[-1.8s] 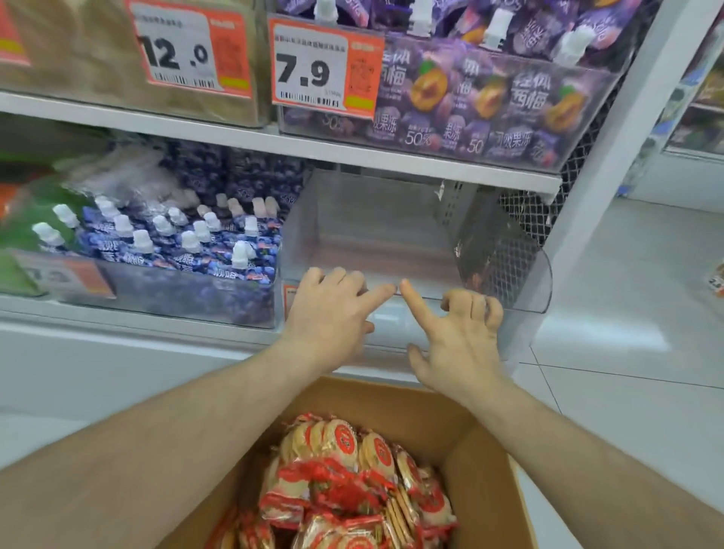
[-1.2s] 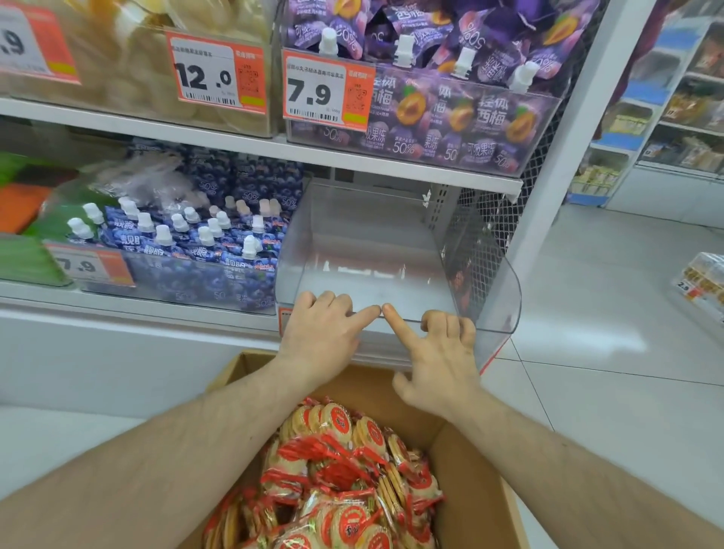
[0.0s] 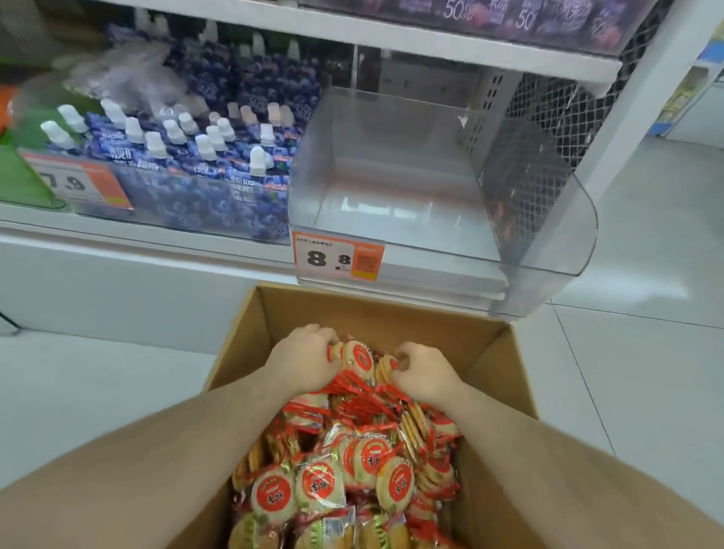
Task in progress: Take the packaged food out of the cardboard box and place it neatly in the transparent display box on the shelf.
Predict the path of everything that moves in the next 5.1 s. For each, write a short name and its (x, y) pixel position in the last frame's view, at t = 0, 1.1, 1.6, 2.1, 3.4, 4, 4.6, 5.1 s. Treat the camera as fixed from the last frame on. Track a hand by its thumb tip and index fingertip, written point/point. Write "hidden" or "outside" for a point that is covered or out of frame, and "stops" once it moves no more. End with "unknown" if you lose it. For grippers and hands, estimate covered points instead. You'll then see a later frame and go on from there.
red-trimmed rice cracker packet: (356, 362) (372, 356) (459, 274) (399, 311) (364, 166) (353, 161) (351, 159) (346, 159)
red-trimmed rice cracker packet: (336, 355) (350, 324) (353, 294) (355, 311) hidden hidden hidden hidden
left hand: (340, 356)/(338, 340) (357, 379)/(356, 334) (346, 273)/(360, 275) (376, 257)/(404, 285) (299, 190)/(303, 132) (301, 187)/(307, 128) (304, 185)/(304, 126) (326, 231)/(337, 212)
right hand: (392, 368)/(393, 355) (384, 366)/(409, 352) (485, 289)/(449, 278) (415, 308)/(414, 307) (360, 168)/(371, 164) (353, 170)/(362, 171) (343, 169)/(358, 173) (366, 159)/(371, 157)

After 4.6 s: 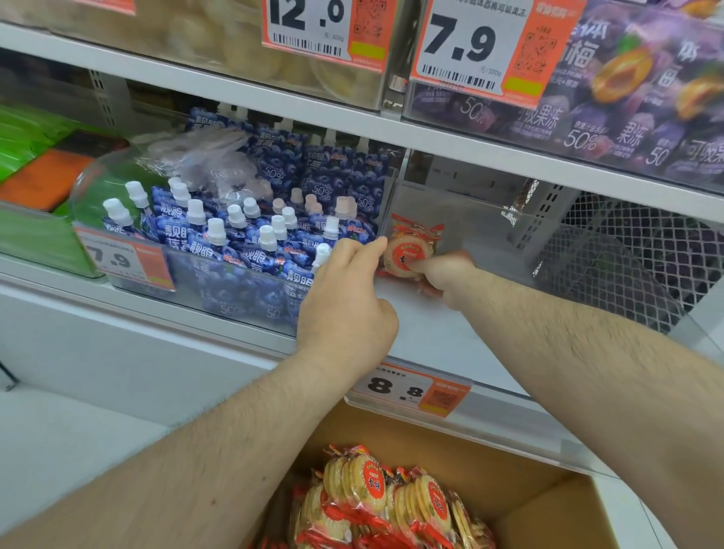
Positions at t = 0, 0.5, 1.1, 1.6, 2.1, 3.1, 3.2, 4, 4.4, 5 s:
red-trimmed rice cracker packet: (364, 481) (364, 481) (382, 514) (399, 545) (448, 489) (471, 493) (457, 489) (452, 275) (418, 267) (407, 266)
left hand: (374, 294)/(383, 229) (415, 377)/(427, 348) (406, 526)/(417, 514) outside/(383, 542) (472, 527)/(488, 516) outside/(501, 461) (489, 548)/(481, 453) (386, 340)/(363, 273) (386, 345)/(393, 341) (390, 347)/(392, 367)
right hand: (400, 261)/(414, 265) (464, 284)/(468, 280) (398, 487)/(433, 496) (405, 533)/(425, 506) (424, 542)/(427, 463) (456, 504)/(479, 459) (443, 517)/(477, 457) (447, 280)/(459, 272) (415, 269)/(437, 274) (387, 280)/(416, 274)

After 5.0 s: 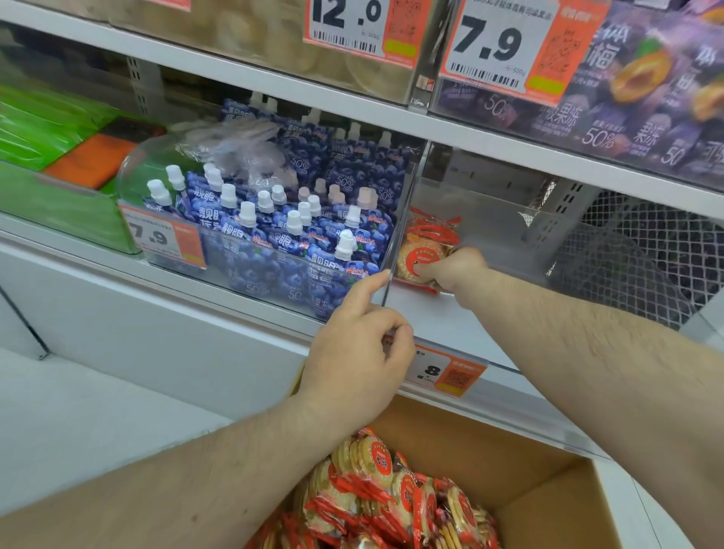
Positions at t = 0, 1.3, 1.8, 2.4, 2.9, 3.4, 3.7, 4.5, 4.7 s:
red-trimmed rice cracker packet: hidden (369, 445) (394, 476) (477, 450) (511, 430) (493, 441) (510, 273) (417, 272) (417, 273)
left hand: (406, 327)/(407, 346) (358, 486)/(345, 485) (390, 496)/(359, 487) (481, 473)/(482, 412) (468, 364)/(511, 410) (501, 430)/(499, 396) (411, 349)/(411, 307) (404, 359)/(418, 332) (404, 360)/(419, 331)
right hand: (403, 271)/(431, 267) (334, 456)/(376, 455) (377, 484)/(384, 489) (481, 479)/(499, 390) (535, 457)/(526, 398) (492, 469)/(483, 413) (510, 291)/(523, 285) (406, 275)/(436, 278) (402, 281)/(428, 281)

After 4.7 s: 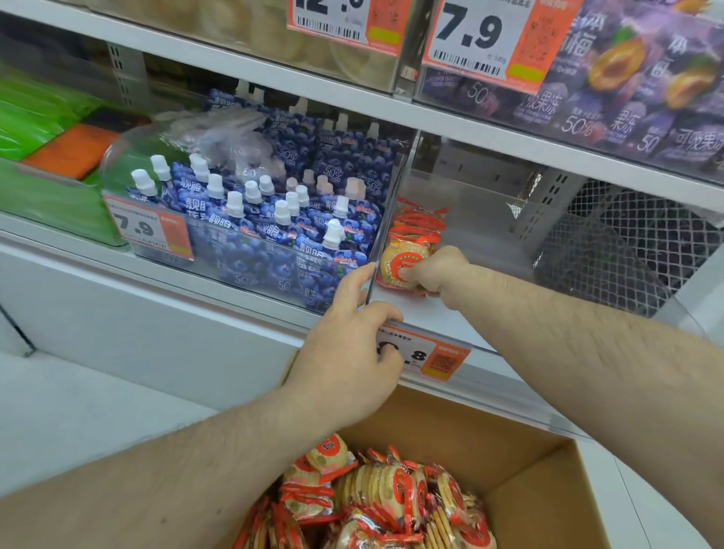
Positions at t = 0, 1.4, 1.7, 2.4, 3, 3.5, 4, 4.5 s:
red-trimmed rice cracker packet: hidden hidden hidden (324, 484) (440, 442) (495, 375) (426, 425) (503, 250)
red-trimmed rice cracker packet: hidden hidden hidden hidden (413, 439) (403, 416) hidden hidden
left hand: (391, 346)/(405, 317) (354, 436)/(362, 425) unknown

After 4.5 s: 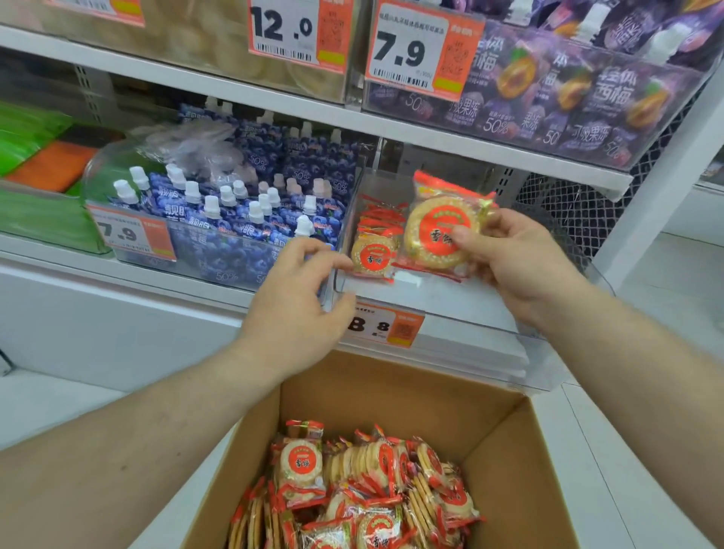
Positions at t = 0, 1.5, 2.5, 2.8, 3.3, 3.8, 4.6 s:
red-trimmed rice cracker packet: (442, 230) (374, 263) stops
left hand: (354, 296)/(355, 270) (356, 329)/(361, 281) (353, 327)/(364, 285) (351, 326)/(361, 286) (354, 327)/(362, 286) stops
right hand: (447, 235)/(461, 228) (364, 275)/(380, 267) (393, 317)/(383, 292) (388, 276)/(390, 285) (366, 265)/(378, 265) (365, 261)/(376, 269) (375, 274)/(390, 274)

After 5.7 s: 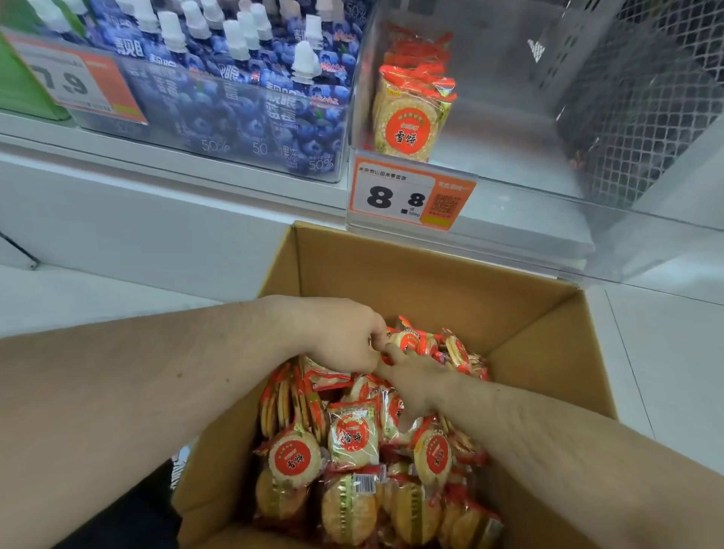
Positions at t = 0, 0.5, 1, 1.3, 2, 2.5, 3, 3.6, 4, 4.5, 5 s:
red-trimmed rice cracker packet: (396, 417) (395, 428) (398, 439) (443, 362) (579, 152) (464, 228) (452, 96) (399, 142) stops
red-trimmed rice cracker packet: hidden hidden hidden (377, 374) (420, 222) hidden hidden hidden hidden hidden hidden
right hand: (391, 422)/(380, 375) (394, 440)/(390, 404) (385, 448)/(393, 397) (421, 373)/(415, 316) (582, 197)/(565, 199) (472, 245)/(460, 218) (451, 118)/(464, 101) (400, 163)/(405, 162) (389, 161)/(407, 162) (459, 134)/(473, 117) (393, 348)/(408, 326)

